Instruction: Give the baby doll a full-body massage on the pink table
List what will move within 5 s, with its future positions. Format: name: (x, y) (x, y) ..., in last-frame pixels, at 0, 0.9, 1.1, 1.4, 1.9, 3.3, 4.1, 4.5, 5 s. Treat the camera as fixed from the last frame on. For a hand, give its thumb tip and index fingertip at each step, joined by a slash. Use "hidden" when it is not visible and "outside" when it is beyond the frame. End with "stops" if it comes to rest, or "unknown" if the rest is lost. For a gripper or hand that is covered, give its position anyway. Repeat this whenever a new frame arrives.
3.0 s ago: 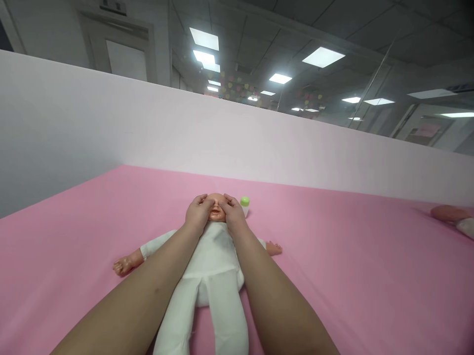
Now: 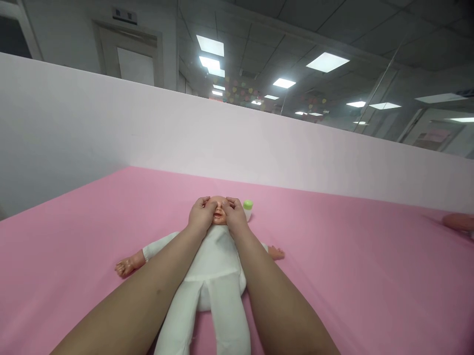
right hand: (223, 202)/(226, 198) (221, 204)/(226, 197) (221, 203)/(226, 198) (227, 202)/(226, 198) (223, 205)/(226, 197) (216, 213)/(231, 196) (222, 209)/(222, 201) (226, 205)/(224, 200) (216, 213)/(222, 200)

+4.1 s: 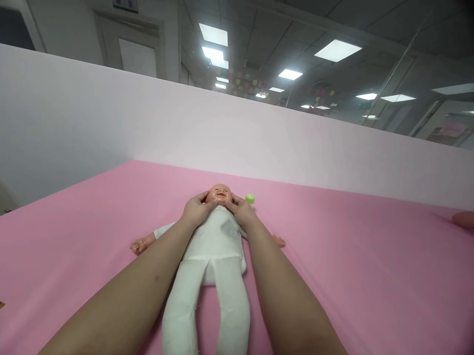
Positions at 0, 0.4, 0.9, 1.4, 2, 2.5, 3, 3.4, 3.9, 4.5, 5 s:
left hand: (218, 200)/(214, 192) (209, 194)/(212, 192) (219, 202)/(212, 191) (213, 198)/(211, 192) (220, 203)/(211, 191) (214, 200)/(209, 191) unknown

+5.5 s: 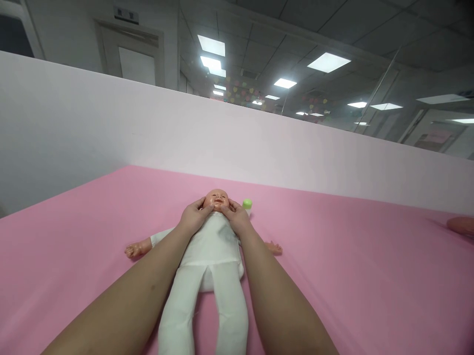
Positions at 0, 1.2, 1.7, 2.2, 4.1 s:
right hand: (222, 205)/(224, 198) (217, 209)/(225, 199) (223, 208)/(225, 199) (228, 204)/(227, 202) (249, 214)/(248, 200)

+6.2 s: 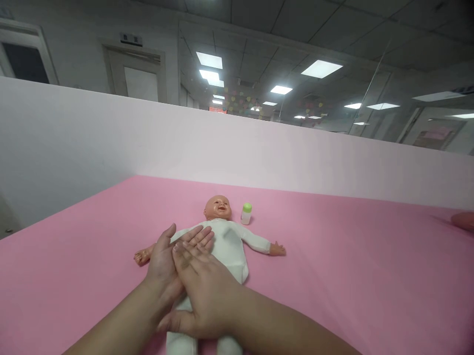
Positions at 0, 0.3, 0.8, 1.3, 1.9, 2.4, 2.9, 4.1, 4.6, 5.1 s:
left hand: (180, 224)/(200, 225) (178, 223)/(199, 225) (178, 223)/(201, 225) (201, 232)/(209, 230) (211, 243)/(211, 233) (221, 279)/(230, 264) (224, 239)/(227, 226) (210, 235)/(214, 221) (202, 234)/(205, 234) (224, 268)/(239, 249)
right hand: (156, 322)/(173, 249) (162, 308)/(182, 244) (155, 323)/(173, 246) (222, 259)/(209, 252) (219, 251)/(214, 234) (232, 236)/(230, 224) (229, 245)/(229, 227) (222, 242)/(222, 225) (233, 237)/(233, 228) (233, 237)/(232, 229)

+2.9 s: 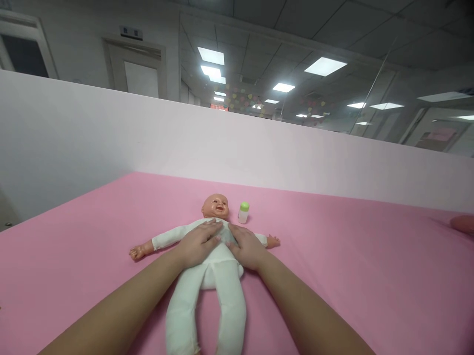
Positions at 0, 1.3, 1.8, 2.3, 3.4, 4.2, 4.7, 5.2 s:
left hand: (221, 237)/(225, 224) (208, 232)/(212, 219) (199, 232)/(203, 232) (220, 266)/(236, 247) (208, 231)/(206, 219) (208, 233)/(205, 221) unknown
right hand: (226, 243)/(227, 225) (219, 240)/(220, 223) (230, 235)/(231, 226) (230, 236)/(230, 228) (204, 297)/(187, 292) (224, 234)/(227, 222) (230, 233)/(230, 228) (227, 239)/(227, 226)

